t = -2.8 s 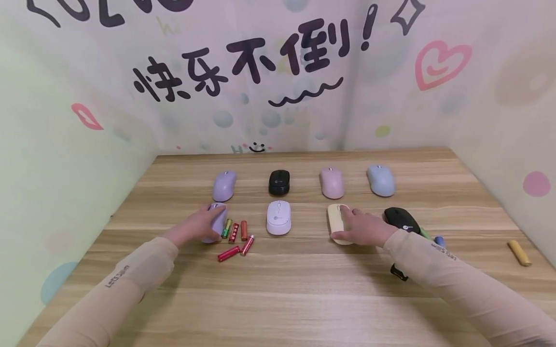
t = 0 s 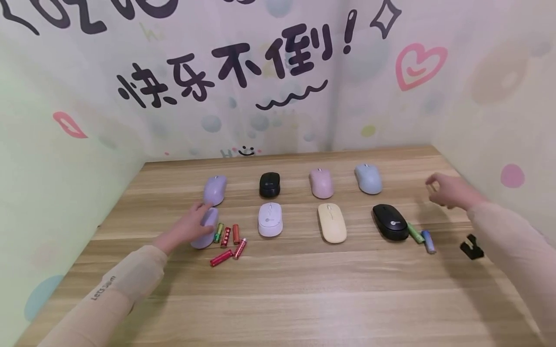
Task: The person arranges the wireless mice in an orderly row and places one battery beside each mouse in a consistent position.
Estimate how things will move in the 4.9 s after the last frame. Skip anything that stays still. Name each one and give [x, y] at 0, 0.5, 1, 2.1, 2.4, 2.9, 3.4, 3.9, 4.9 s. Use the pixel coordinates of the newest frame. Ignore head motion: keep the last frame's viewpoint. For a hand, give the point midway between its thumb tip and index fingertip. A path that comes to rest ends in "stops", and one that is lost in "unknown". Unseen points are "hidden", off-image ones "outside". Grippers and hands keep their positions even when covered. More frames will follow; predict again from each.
yellow battery: [432, 190] hidden hidden [391, 185] stops
blue battery: [428, 242] [428, 242] [428, 242] [428, 242] [428, 242] [429, 237] [422, 213] [408, 212] [410, 216]
right hand: [428, 191] [391, 180] [388, 184] [410, 184] [426, 228] [428, 239] [418, 218] [404, 213] [418, 226]

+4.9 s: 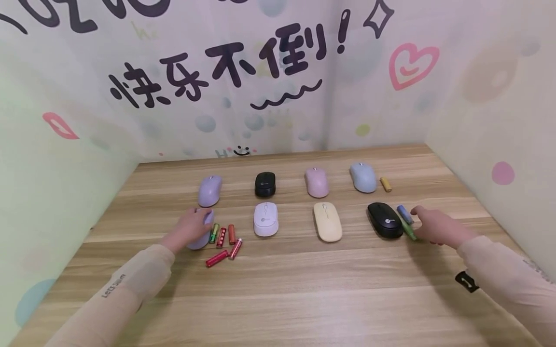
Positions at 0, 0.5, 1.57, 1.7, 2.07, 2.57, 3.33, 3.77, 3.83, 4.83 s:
plain green battery: [408, 230] [411, 233] [404, 212] [390, 209] [358, 198] [349, 206] hidden hidden hidden hidden
right hand: [412, 224] [416, 237] [400, 217] [388, 212] [359, 202] [348, 205] [347, 201] unknown

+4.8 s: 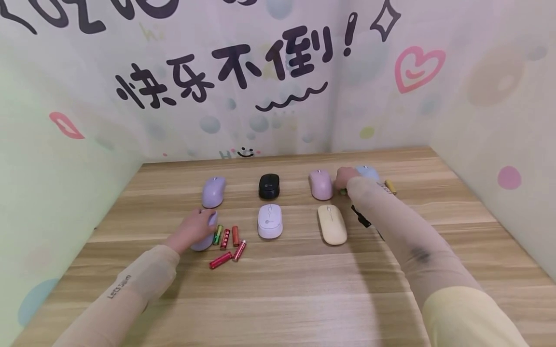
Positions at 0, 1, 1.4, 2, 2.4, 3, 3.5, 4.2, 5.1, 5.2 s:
right hand: [339, 186] [342, 179] [343, 192] [335, 242] [339, 241] [352, 216] [410, 209] [421, 215] [408, 216] [408, 215]

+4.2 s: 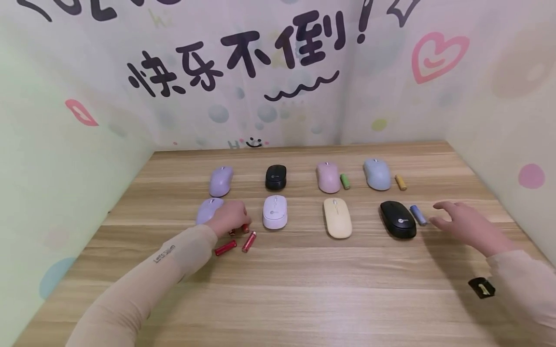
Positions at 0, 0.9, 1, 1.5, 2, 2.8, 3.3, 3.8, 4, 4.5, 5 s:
orange battery: [246, 227] [246, 221] [247, 221] [248, 211] [247, 204] hidden hidden [241, 184] stops
left hand: [244, 225] [243, 218] [243, 219] [249, 214] [245, 210] [243, 186] [242, 182] [225, 207] [223, 216] [232, 228] [235, 230]
right hand: [431, 211] [418, 212] [417, 211] [413, 210] [411, 211] [399, 212] [404, 209] stops

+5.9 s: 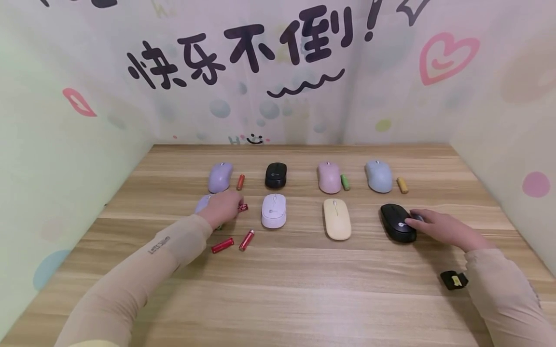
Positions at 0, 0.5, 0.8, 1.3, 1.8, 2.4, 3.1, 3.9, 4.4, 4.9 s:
red battery with white lettering: [242, 207] [243, 210] [245, 209] [246, 204] [246, 199] [294, 169] [296, 174] [299, 181] stops
left hand: [238, 208] [241, 204] [242, 205] [246, 209] [244, 206] [291, 179] [299, 181] [273, 188] [246, 234] [253, 237]

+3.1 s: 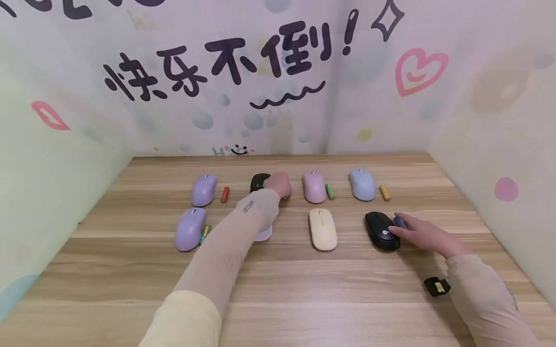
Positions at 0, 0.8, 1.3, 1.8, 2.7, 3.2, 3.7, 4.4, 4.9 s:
shiny red battery with silver ends: [232, 255] [232, 255] [232, 255] [237, 248] [238, 254] [237, 253] [236, 247] [258, 218] [289, 230]
left hand: [285, 191] [258, 200] [231, 249] [238, 251] [238, 248] [237, 249] [240, 246] [260, 220] [287, 224]

